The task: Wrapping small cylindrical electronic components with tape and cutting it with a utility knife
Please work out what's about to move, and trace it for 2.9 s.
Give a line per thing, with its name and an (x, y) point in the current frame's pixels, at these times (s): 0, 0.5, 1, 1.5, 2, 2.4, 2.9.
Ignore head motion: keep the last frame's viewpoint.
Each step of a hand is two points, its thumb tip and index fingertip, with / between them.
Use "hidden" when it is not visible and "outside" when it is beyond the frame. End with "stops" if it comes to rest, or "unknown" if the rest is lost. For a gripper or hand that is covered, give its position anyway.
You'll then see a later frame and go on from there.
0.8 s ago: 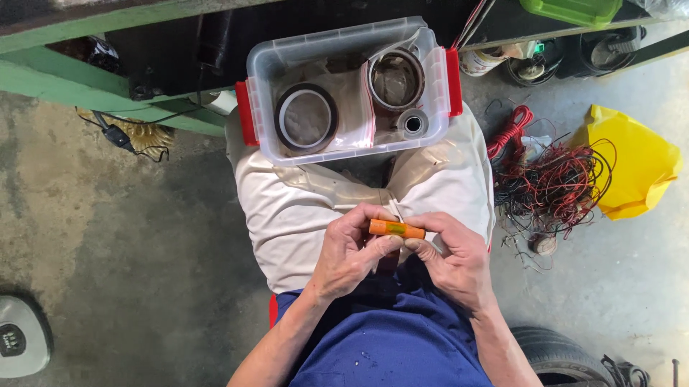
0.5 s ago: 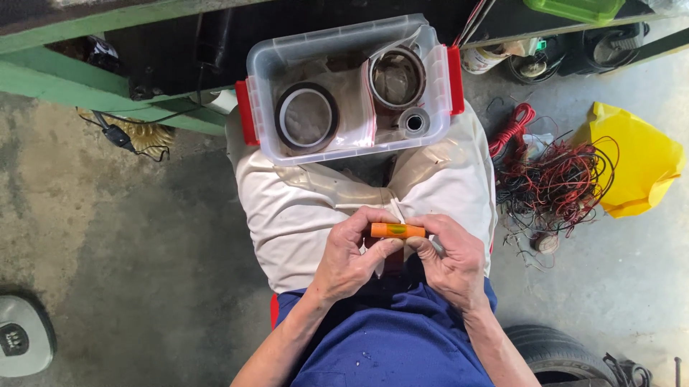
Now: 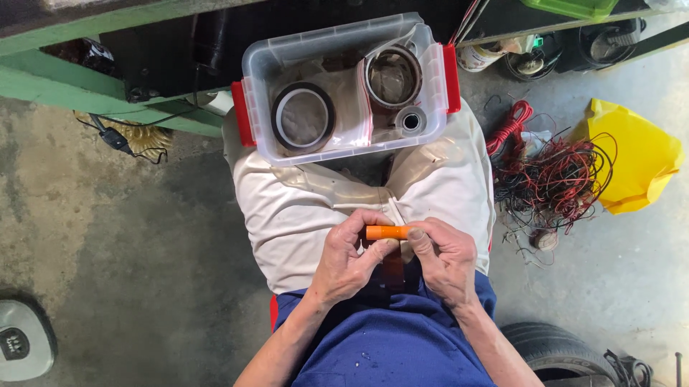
orange cylindrical battery cell: (390, 232) (386, 233) (387, 233) (394, 229) (394, 231) (380, 235) (370, 237)
roll of amber tape: (394, 268) (393, 269) (399, 265) (408, 248) (413, 268) (397, 252) (393, 255)
left hand: (393, 239)/(391, 224) (388, 242)/(386, 227) (393, 246)/(391, 230) (402, 248)/(400, 221) (401, 243)/(408, 230) (376, 246)/(380, 232) (367, 249)/(374, 244)
right hand: (410, 231)/(401, 230) (400, 240)/(400, 223) (402, 234)/(399, 224) (412, 216)/(412, 233) (414, 213)/(420, 241) (370, 256)/(376, 225) (381, 277)/(373, 225)

